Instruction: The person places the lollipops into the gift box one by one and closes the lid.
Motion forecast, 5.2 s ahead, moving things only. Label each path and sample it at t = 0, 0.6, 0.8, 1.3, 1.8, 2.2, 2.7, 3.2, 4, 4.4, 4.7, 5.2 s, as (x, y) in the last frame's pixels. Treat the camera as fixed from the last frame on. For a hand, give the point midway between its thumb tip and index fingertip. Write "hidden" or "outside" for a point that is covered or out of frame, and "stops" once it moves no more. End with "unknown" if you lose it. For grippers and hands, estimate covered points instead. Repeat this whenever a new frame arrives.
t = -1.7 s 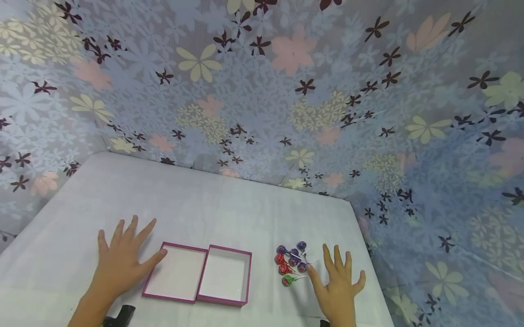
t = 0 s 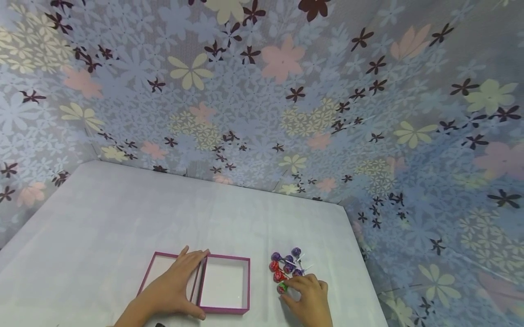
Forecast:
green lollipop: (282, 288) (283, 287) (283, 287) (282, 289) (282, 285) (274, 281) (256, 277) (236, 281) (221, 292) (216, 295) stops
right hand: (290, 289) (286, 286) (286, 287) (286, 290) (285, 285) (278, 280) (259, 277) (240, 281) (223, 294) (218, 296) stops

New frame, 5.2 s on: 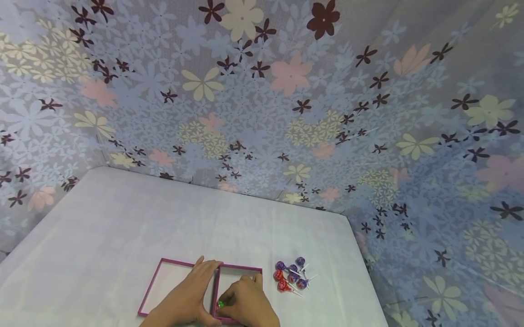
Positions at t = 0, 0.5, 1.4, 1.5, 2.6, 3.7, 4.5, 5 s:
right hand: (223, 307) (223, 309) (236, 292) (244, 285) (286, 278) (288, 283) (286, 286) (282, 278)

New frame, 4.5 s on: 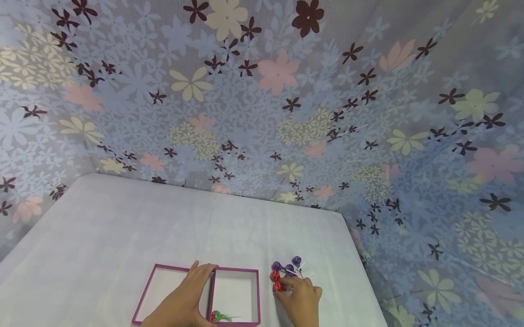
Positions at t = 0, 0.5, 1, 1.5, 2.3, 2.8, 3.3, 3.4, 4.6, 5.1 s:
red lollipop: (278, 286) (272, 281) (265, 277) (237, 280) (224, 284) (219, 286) (220, 287) (220, 287) (217, 291) (218, 293)
right hand: (282, 286) (277, 278) (268, 276) (242, 278) (229, 282) (225, 285) (225, 286) (225, 286) (222, 291) (222, 293)

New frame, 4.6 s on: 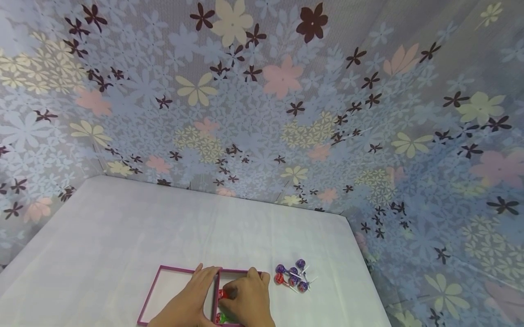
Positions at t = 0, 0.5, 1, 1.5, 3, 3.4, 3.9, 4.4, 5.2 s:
right hand: (227, 293) (227, 295) (230, 291) (254, 280) (287, 278) (285, 277) (284, 276) stops

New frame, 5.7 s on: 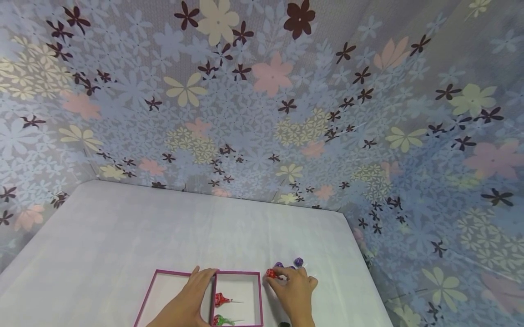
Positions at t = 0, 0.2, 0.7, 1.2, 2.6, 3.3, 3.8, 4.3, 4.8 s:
red lollipop: (271, 273) (270, 272) (266, 271) (257, 269) (237, 269) (221, 270) (221, 272) (221, 278) (220, 281)
right hand: (275, 273) (274, 271) (270, 270) (260, 268) (242, 268) (226, 269) (226, 271) (227, 280) (227, 283)

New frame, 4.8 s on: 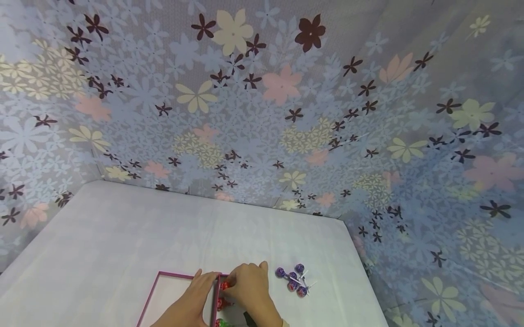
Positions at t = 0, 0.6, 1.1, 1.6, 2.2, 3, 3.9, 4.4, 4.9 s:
right hand: (230, 287) (230, 289) (228, 291) (229, 293) (231, 293) (244, 280) (293, 263) (289, 267) (286, 270)

